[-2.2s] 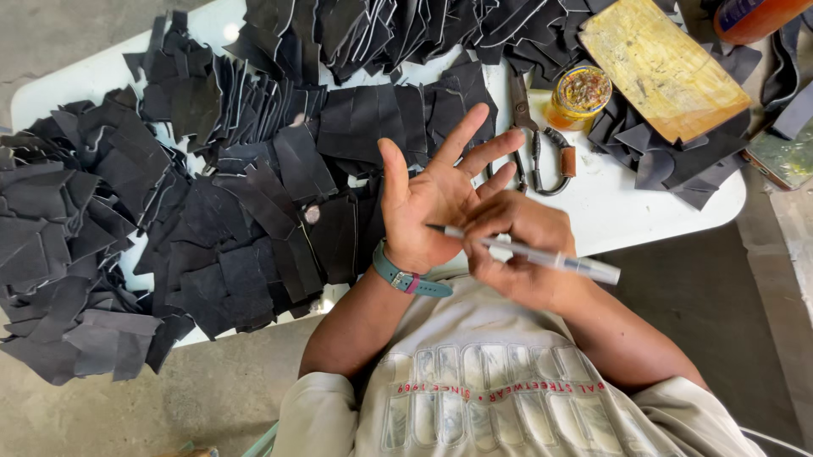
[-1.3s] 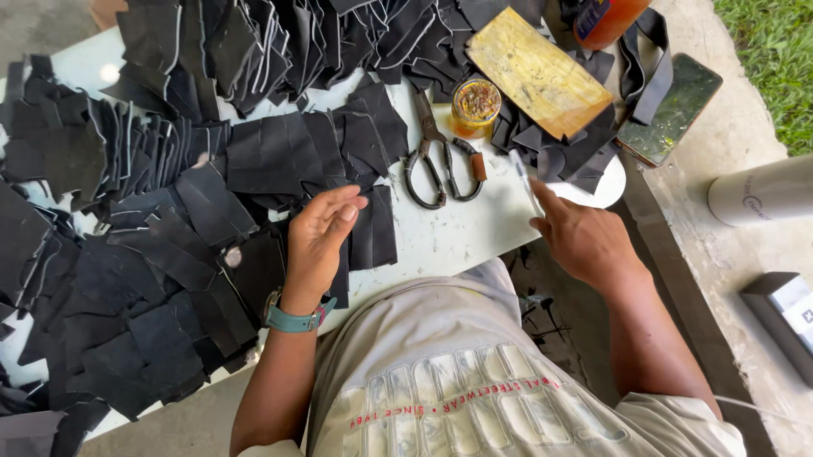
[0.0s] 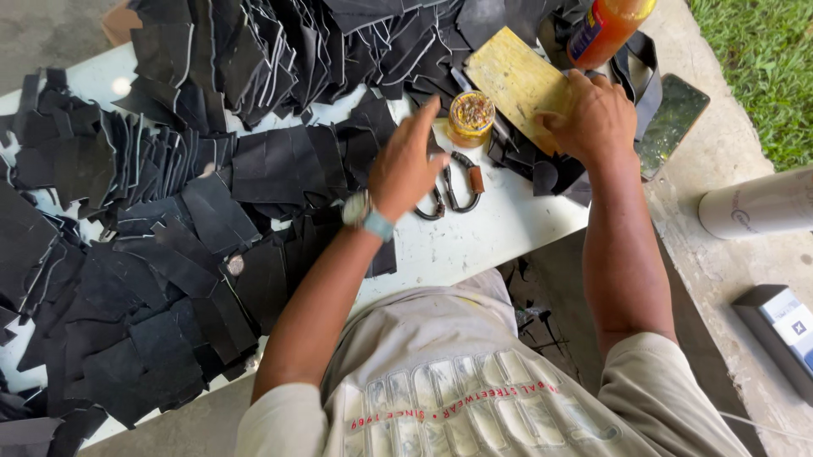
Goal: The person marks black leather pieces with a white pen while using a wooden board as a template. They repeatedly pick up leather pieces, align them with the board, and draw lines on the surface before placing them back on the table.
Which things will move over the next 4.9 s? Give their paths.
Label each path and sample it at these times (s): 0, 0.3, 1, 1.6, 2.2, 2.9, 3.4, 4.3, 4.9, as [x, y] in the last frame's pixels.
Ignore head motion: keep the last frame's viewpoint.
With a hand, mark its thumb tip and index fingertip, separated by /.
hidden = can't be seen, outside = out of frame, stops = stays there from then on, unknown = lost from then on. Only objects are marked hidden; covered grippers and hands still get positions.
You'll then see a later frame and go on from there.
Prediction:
yellow wooden template board: [523, 89] [527, 98] [568, 52] [787, 87] [451, 226] [429, 221] [446, 217] [458, 217] [458, 217]
large black-handled scissors: [447, 171] [438, 162] [456, 80] [538, 72] [502, 72] stops
black leather patchwork strip: [333, 244] [333, 244] [333, 244] [333, 244] [333, 244] [333, 244] [333, 244] [343, 242] [413, 234]
left hand: [453, 162]/[442, 101] [468, 216]/[466, 211] [456, 132]/[453, 116] [562, 112]/[574, 105] [428, 246]/[423, 214] [364, 255]/[353, 223] [338, 280]/[326, 260] [334, 266]/[312, 229] [329, 270]/[313, 238]
right hand: [539, 122]/[570, 74] [542, 126]/[573, 78] [613, 65]/[624, 61] [779, 140]/[782, 137] [460, 189]/[475, 121] [431, 237]/[427, 176] [449, 251]/[444, 205] [368, 234]/[371, 184] [446, 222]/[440, 167]

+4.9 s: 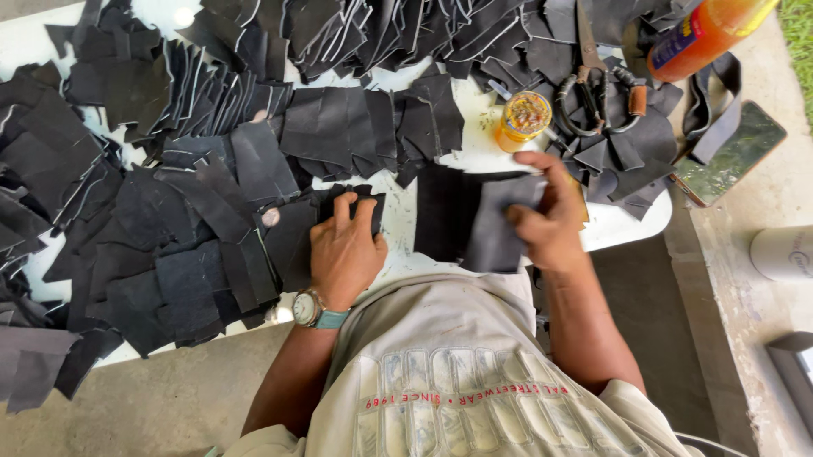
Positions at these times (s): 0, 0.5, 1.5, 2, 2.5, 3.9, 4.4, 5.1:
yellow wooden template board: [574, 203] [560, 205] [527, 208] [519, 212] [510, 238] stops
black leather patchwork strip: [476, 218] [491, 198] [421, 166] [430, 170] [514, 156] [479, 217] stops
left hand: [379, 238]/[370, 203] [442, 249]/[406, 185] [365, 169]/[367, 179] [358, 148]/[356, 156] [425, 169]/[413, 126] [417, 217]/[415, 219] [418, 228]/[409, 236] [413, 228]/[406, 234]
right hand: [513, 213]/[521, 156] [566, 215]/[573, 169] [508, 230]/[528, 184] [493, 235]/[507, 193] [608, 180]/[639, 136] [542, 204]/[550, 179] [540, 208]/[556, 175] [563, 237]/[574, 194]

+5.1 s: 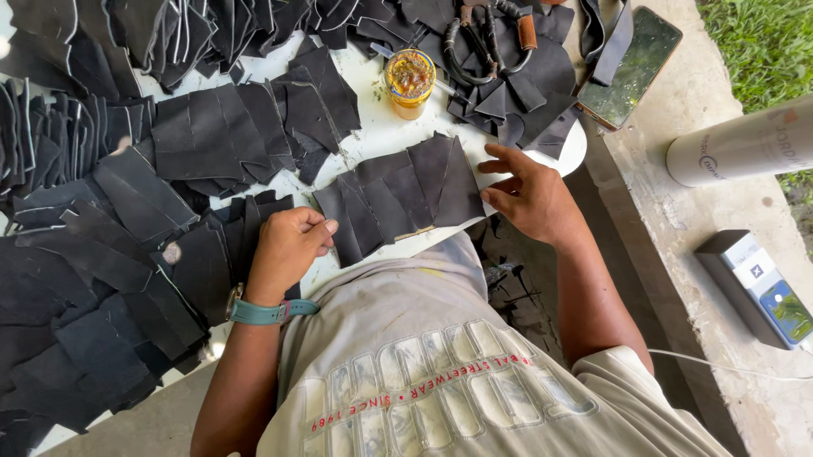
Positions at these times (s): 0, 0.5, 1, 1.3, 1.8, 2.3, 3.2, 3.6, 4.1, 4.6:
black leather patchwork strip: [400, 197] [415, 202] [416, 169] [412, 165] [411, 173] [410, 179] [403, 187] [402, 154] [415, 146] [410, 186]
left hand: [334, 223]/[330, 231] [347, 231]/[336, 231] [341, 198]/[334, 198] [337, 192]/[331, 194] [338, 208]/[328, 176] [350, 196]/[341, 179] [337, 197]/[314, 136] [295, 174]/[346, 177] [267, 168]/[355, 179] [333, 194]/[350, 182]
right hand: [487, 196]/[489, 147] [465, 189]/[466, 155] [481, 162]/[488, 114] [479, 151]/[488, 105] [489, 147]/[504, 112] [468, 172]/[472, 142] [506, 189]/[484, 116] [475, 140]/[477, 145] [479, 126]/[479, 134] [498, 155]/[471, 148]

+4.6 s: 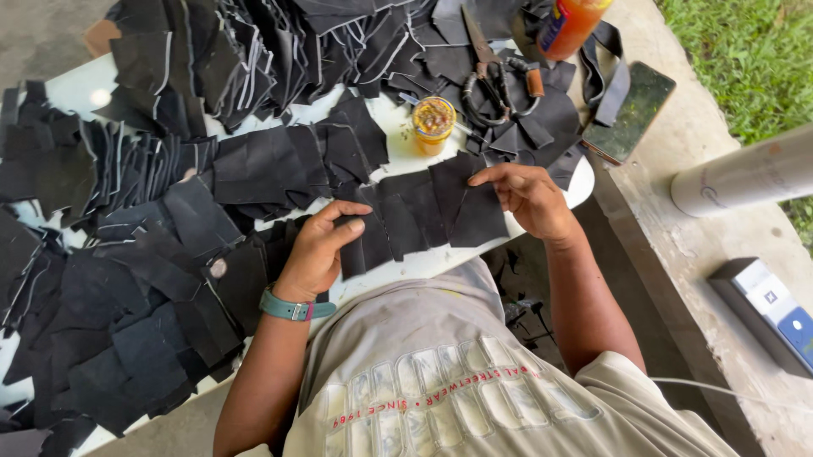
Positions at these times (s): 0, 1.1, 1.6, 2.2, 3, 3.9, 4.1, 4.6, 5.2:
black leather patchwork strip: [422, 212] [414, 215] [408, 227] [411, 235] [417, 238] [395, 223] [399, 217] [403, 214] [403, 203]
left hand: [354, 219]/[369, 210] [373, 222]/[363, 206] [381, 205]/[382, 194] [386, 201]/[382, 192] [391, 220]/[376, 198] [372, 230]/[368, 209] [370, 240]/[365, 206] [381, 259]/[349, 198] [379, 247]/[340, 195]
right hand: [500, 183]/[476, 178] [453, 210]/[456, 169] [400, 196]/[400, 187] [395, 196]/[399, 188] [404, 222]/[397, 188] [396, 232]/[370, 184] [406, 264]/[383, 233] [405, 254]/[393, 239] [400, 248]/[394, 243]

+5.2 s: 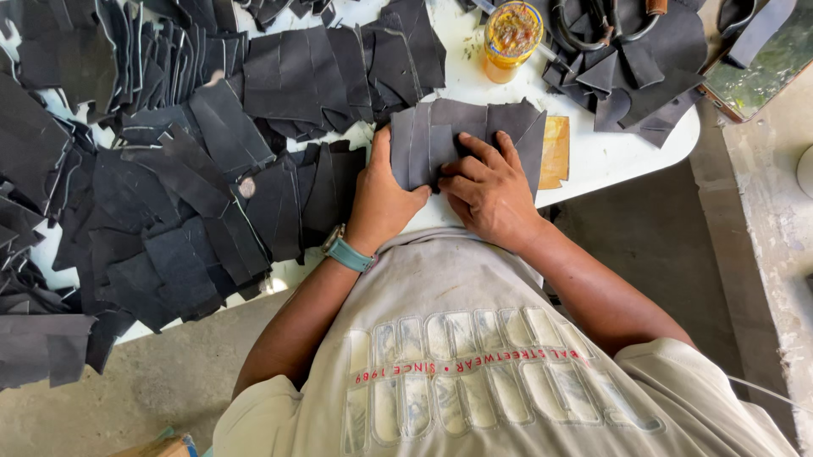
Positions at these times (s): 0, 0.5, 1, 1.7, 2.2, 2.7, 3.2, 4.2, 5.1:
black leather patchwork strip: [464, 143] [461, 142] [468, 142] [474, 150] [476, 166] [480, 169] [473, 164] [483, 159] [484, 160]
left hand: [429, 191]/[392, 125] [429, 197]/[410, 133] [432, 198]/[412, 143] [431, 176]/[423, 139] [432, 191]/[424, 144] [434, 190]/[431, 153] [434, 187]/[431, 150] stops
right hand: [452, 196]/[447, 189] [435, 220]/[433, 175] [436, 219]/[434, 175] [486, 222]/[479, 196] [448, 163]/[445, 162] [448, 145]/[446, 146] [443, 144]/[438, 129] [476, 203]/[459, 179] [474, 225]/[471, 206]

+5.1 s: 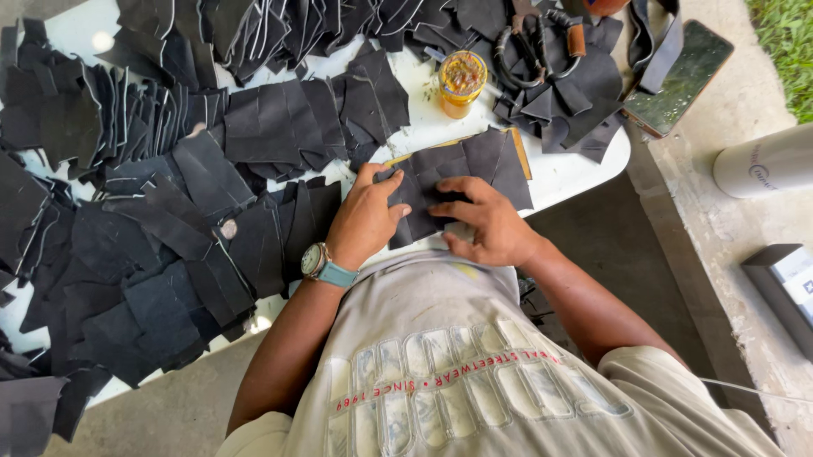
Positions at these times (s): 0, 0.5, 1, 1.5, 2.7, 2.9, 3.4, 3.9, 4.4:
white pen: [492, 91] [527, 84] [567, 44] [527, 144] [548, 146] [549, 169] [541, 169] [547, 169] [538, 168]
yellow wooden template board: [520, 154] [520, 154] [520, 154] [499, 174] [454, 186] [459, 187] [458, 189] [453, 189] [451, 190]
black leather patchwork strip: [451, 182] [426, 179] [399, 192] [400, 195] [453, 153] stops
left hand: [407, 210]/[398, 172] [371, 188]/[362, 172] [345, 206]/[343, 190] [340, 206]/[336, 200] [399, 193]/[391, 158] [401, 195]/[395, 160] [397, 192]/[395, 162] [385, 185]/[386, 162] [430, 217]/[423, 193]
right hand: [447, 240]/[443, 223] [524, 101]/[532, 80] [572, 102]/[579, 98] [511, 194]/[535, 138] [535, 176]/[543, 147] [539, 194]/[543, 171] [528, 202]/[527, 176] stops

